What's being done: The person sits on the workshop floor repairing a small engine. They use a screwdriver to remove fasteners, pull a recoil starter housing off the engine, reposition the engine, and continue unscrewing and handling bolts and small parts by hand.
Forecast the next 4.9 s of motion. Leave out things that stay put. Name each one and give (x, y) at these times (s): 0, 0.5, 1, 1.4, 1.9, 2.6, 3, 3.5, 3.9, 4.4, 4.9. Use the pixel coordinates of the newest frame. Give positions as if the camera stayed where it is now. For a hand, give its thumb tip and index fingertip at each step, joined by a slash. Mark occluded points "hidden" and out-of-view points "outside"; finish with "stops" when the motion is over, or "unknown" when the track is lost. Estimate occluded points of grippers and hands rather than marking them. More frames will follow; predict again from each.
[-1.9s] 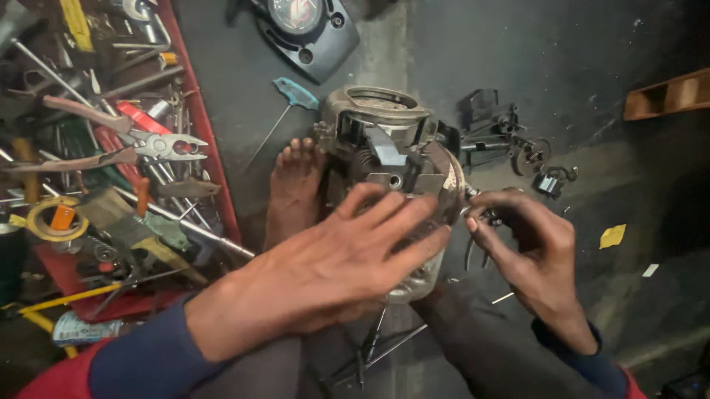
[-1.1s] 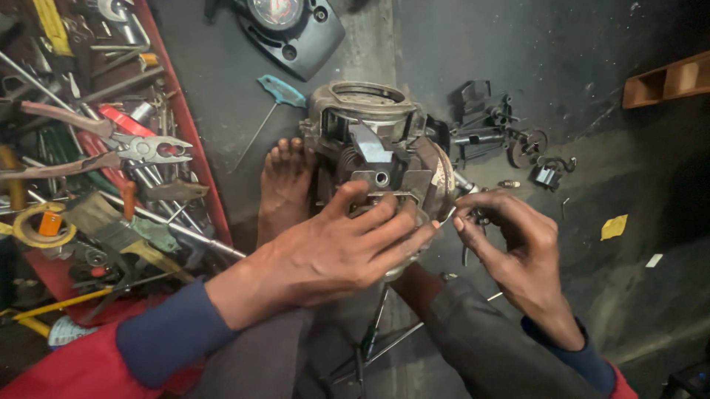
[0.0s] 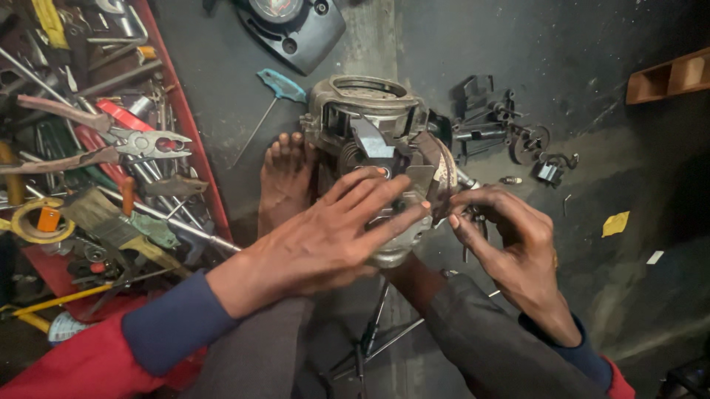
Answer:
silver metal valve cover: (397, 233) (396, 232) (394, 231) (392, 227) (390, 226) (390, 227) (391, 227) (390, 227) (390, 227) (390, 227) (479, 239)
left hand: (371, 273)/(423, 204) (376, 276)/(418, 206) (381, 273)/(410, 210) (364, 272)/(367, 199) (340, 237)/(345, 205) (335, 232)/(342, 216) (332, 236)/(351, 204) (343, 236)/(344, 209) (351, 231)/(344, 217) (345, 227)/(346, 218) (351, 230)/(356, 217)
right hand: (454, 222)/(456, 200) (466, 216)/(457, 199) (448, 222)/(445, 205) (452, 216)/(442, 209) (419, 237)/(422, 197) (426, 238)/(430, 205) (424, 235)/(429, 204) (415, 244)/(424, 202) (413, 243)/(423, 201) (405, 264)/(409, 191) (474, 289)/(537, 206)

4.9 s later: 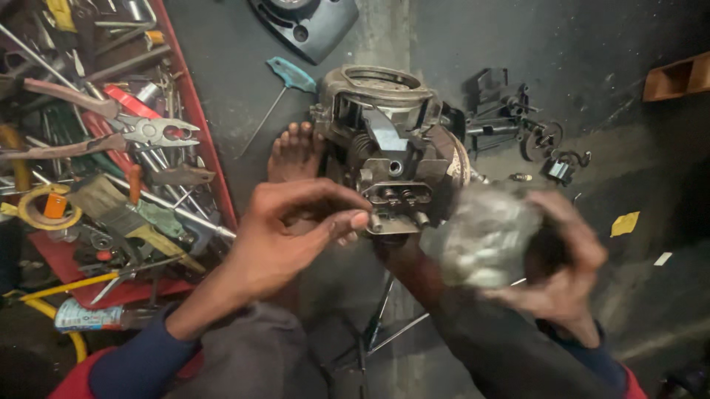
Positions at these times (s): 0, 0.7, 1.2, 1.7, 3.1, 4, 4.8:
silver metal valve cover: (489, 236) (492, 226) (452, 246) (409, 242) (397, 225) (399, 221) (405, 218)
left hand: (359, 224)/(364, 210) (347, 236)/(348, 208) (349, 244)/(354, 209) (355, 276)/(384, 195) (356, 256)/(378, 184) (365, 253)/(385, 188) (378, 261)/(395, 178)
right hand: (482, 287)/(551, 204) (485, 274)/(533, 195) (454, 280)/(485, 209) (423, 273)/(442, 211) (414, 257)/(426, 199) (413, 251)/(420, 186) (476, 236)/(463, 212)

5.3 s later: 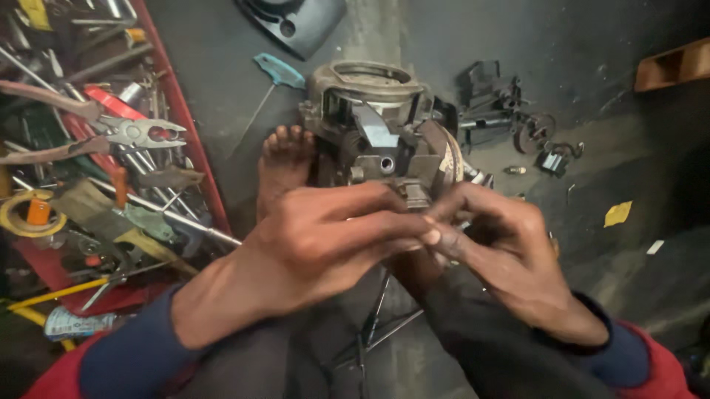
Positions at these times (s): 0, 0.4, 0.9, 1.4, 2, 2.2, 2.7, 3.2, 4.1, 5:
silver metal valve cover: (410, 196) (410, 196) (410, 196) (410, 196) (398, 211) stops
small metal bolt: (428, 222) (371, 230) (375, 229) (377, 227) hidden hidden hidden hidden hidden hidden
small metal bolt: hidden (467, 241) (441, 219) (425, 226) (423, 230) (422, 226) (424, 227) (421, 228) hidden hidden
left hand: (401, 254)/(419, 225) (334, 264)/(368, 230) (340, 270)/(365, 243) (347, 257)/(377, 228) (345, 247)/(377, 232) (365, 260)/(382, 226) (360, 255)/(391, 237) (348, 249)/(385, 238) (358, 260)/(385, 234) (361, 259)/(383, 234)
right hand: (437, 230)/(424, 223) (482, 214)/(468, 195) (457, 238)/(456, 219) (445, 253)/(435, 226) (446, 250)/(431, 227) (424, 239)/(441, 227) (435, 245)/(432, 226) (436, 247)/(425, 219) (444, 252)/(426, 224) (437, 256)/(438, 226)

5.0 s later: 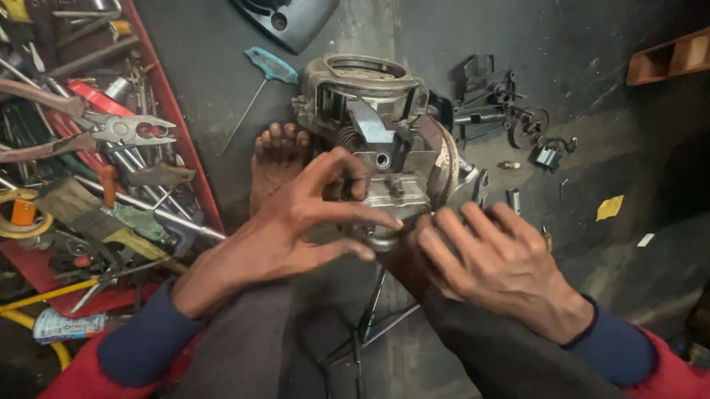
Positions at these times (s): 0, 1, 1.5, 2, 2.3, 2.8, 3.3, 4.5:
silver metal valve cover: (394, 206) (394, 206) (394, 207) (394, 206) (395, 208) (394, 207) (394, 207) (378, 214)
teal T-handle hex key: (261, 86) (261, 86) (261, 86) (261, 86) (261, 86) (261, 86) (261, 86) outside
left hand: (357, 256)/(378, 231) (369, 248)/(375, 228) (362, 245)/(374, 233) (349, 244)/(373, 235) (366, 245)/(372, 231) (358, 243)/(365, 233) (350, 242)/(362, 230) (401, 341)/(476, 311)
right hand: (433, 252)/(434, 222) (425, 242)/(431, 223) (423, 240)/(439, 231) (425, 245)/(437, 225) (422, 238)/(436, 225) (437, 254)/(432, 218) (424, 241)/(434, 233) outside/(597, 346)

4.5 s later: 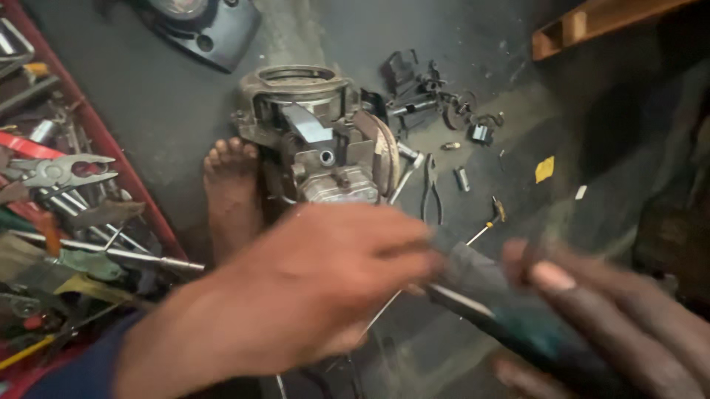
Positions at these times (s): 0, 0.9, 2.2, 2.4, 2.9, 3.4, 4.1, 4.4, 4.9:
teal T-handle hex key: (516, 327) (486, 279) (437, 305) (433, 301) (393, 267) (426, 311) (373, 297) (387, 289) (352, 282)
left hand: (373, 314)/(430, 270) (398, 254)/(428, 241) (311, 243)/(365, 157) (303, 244)/(350, 159) (292, 236)/(353, 163) (299, 239)/(342, 162) (311, 235)/(339, 195) (320, 232)/(338, 198) (319, 233)/(337, 195)
right hand: (501, 356)/(536, 278) (485, 315)/(514, 271) (455, 384)/(465, 310) (436, 369)/(449, 289) (406, 396)/(370, 341) (396, 329)/(389, 306) (419, 386)/(409, 344) (418, 367)/(405, 315) (372, 354)/(359, 312)

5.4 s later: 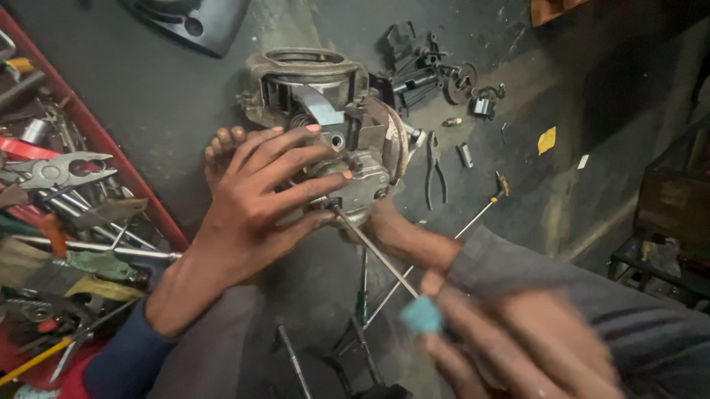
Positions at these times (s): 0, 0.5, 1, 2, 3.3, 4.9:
teal T-handle hex key: (405, 284) (397, 299) (386, 292) (378, 260) hidden hidden
left hand: (330, 218)/(348, 178) (325, 220)/(343, 179) (325, 223)/(348, 176) (332, 222)/(332, 144) (235, 132)/(241, 64) (164, 56)/outside
right hand: (389, 322)/(404, 244) (436, 344)/(458, 295) (405, 349)/(386, 318) (381, 289)/(357, 269) (413, 98)/(398, 63) (363, 66)/(351, 52)

